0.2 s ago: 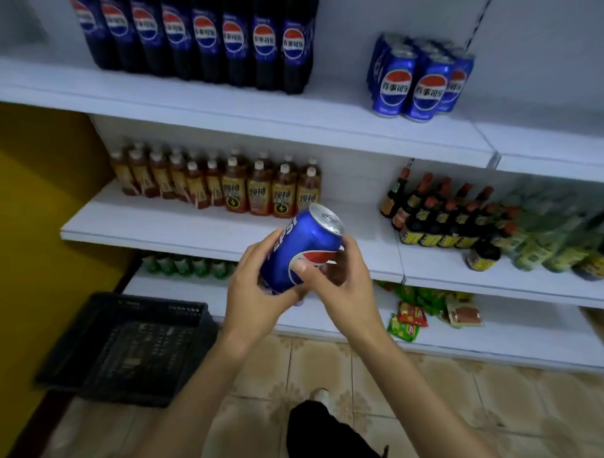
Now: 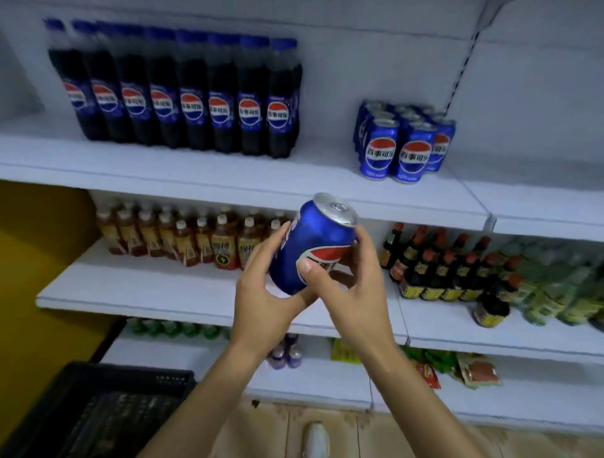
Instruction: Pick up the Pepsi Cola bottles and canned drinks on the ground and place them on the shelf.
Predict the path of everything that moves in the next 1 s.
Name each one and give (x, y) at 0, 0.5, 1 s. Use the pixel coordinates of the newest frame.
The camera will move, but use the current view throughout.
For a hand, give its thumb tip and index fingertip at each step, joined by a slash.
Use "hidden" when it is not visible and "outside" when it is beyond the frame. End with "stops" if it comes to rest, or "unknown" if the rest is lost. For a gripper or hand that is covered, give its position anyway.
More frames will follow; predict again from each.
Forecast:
blue Pepsi can: (313, 245) (432, 97) (454, 150)
left hand: (324, 283)/(292, 224) (423, 150)/(389, 90) (426, 157)/(426, 128)
right hand: (300, 262)/(335, 217) (415, 105)/(451, 78) (439, 159)/(470, 130)

